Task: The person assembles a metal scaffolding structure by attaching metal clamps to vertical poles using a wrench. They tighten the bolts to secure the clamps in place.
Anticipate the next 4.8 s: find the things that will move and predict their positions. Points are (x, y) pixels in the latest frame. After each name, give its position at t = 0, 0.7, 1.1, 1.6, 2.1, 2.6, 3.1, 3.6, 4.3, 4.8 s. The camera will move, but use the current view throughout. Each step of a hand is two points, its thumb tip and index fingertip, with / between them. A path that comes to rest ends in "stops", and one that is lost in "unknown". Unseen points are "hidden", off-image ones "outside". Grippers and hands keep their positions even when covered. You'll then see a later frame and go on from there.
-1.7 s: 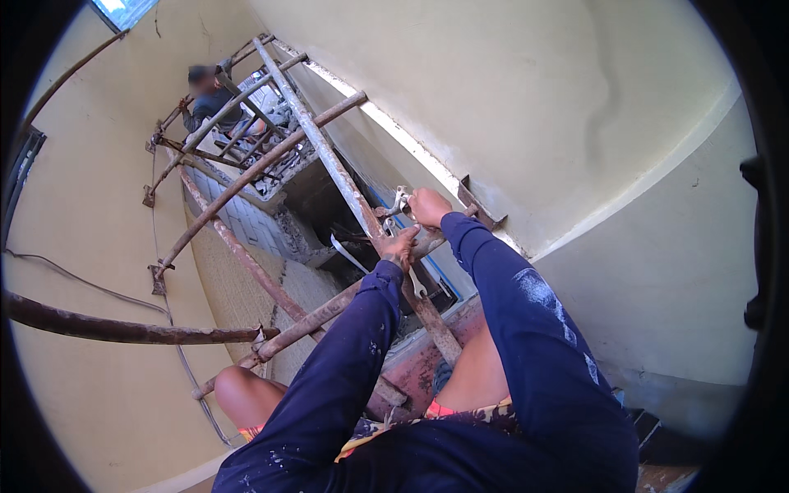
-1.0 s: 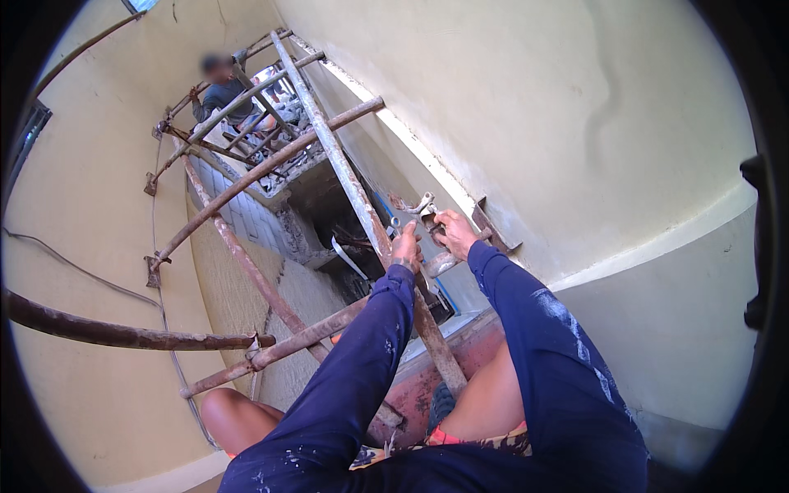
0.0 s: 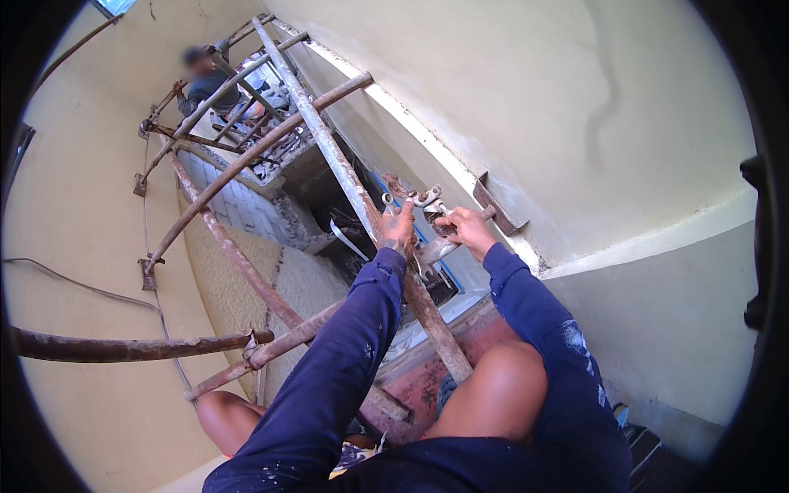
rusty metal scaffold clamp: (422, 201) (432, 217) (438, 225) (443, 227) (445, 218) (443, 223) (444, 224) (439, 222) (442, 225) (444, 230)
silver combination wrench: (402, 232) (425, 255) (407, 239) (422, 215) (421, 217) (424, 226) (426, 225) hidden hidden (437, 237)
left hand: (412, 203)/(409, 210) (431, 228)/(430, 235) (423, 211)/(428, 213) (442, 213)/(427, 224) (446, 214)/(437, 208) (440, 224)/(439, 221) (440, 224)/(439, 221) (447, 235)/(447, 228) (450, 235)/(447, 229) (450, 245)/(451, 239)
right hand: (448, 213)/(441, 220) (447, 227)/(450, 235) (454, 248)/(459, 251) (453, 249)/(459, 253) (455, 245)/(461, 251) (453, 246)/(457, 249) (454, 248)/(454, 254) (444, 229)/(457, 234) (472, 246)/(456, 253) (459, 256)/(455, 254)

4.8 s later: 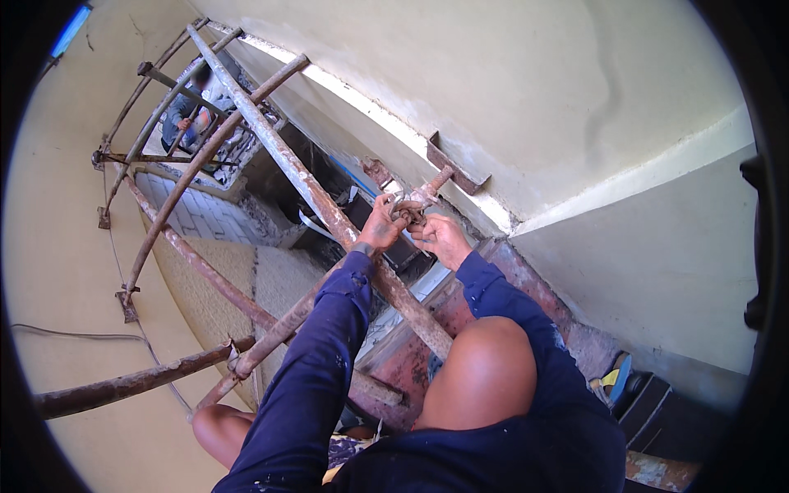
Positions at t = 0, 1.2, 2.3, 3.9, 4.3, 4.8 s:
silver combination wrench: (396, 210) hidden (422, 230) (436, 237) (438, 225) (444, 224)
left hand: (411, 216)/(411, 209) (410, 196)/(413, 189) (418, 184)/(408, 188) (410, 193)/(405, 191) (407, 188)/(403, 195) (402, 187)/(410, 188)
right hand: (423, 226)/(418, 225) (443, 213)/(423, 222) (413, 233)/(420, 242) (438, 215)/(430, 230) (431, 216)/(422, 219) (439, 214)/(429, 220)

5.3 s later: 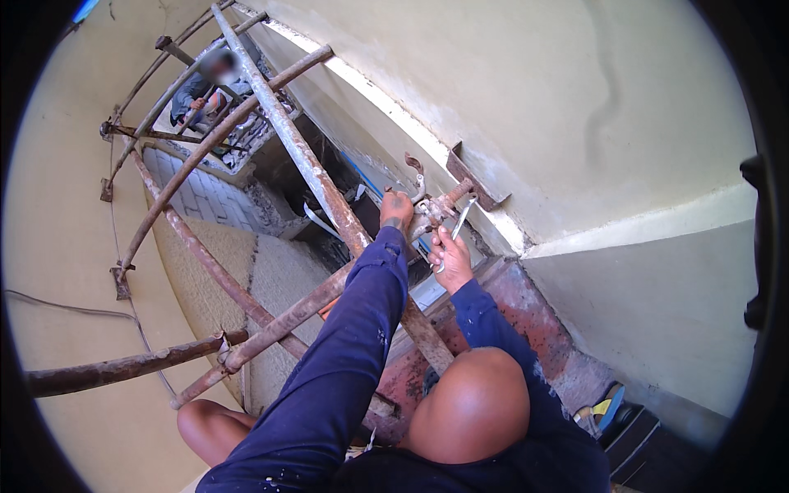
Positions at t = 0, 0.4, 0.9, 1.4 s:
silver combination wrench: (455, 233) (448, 243) (440, 247) (438, 247)

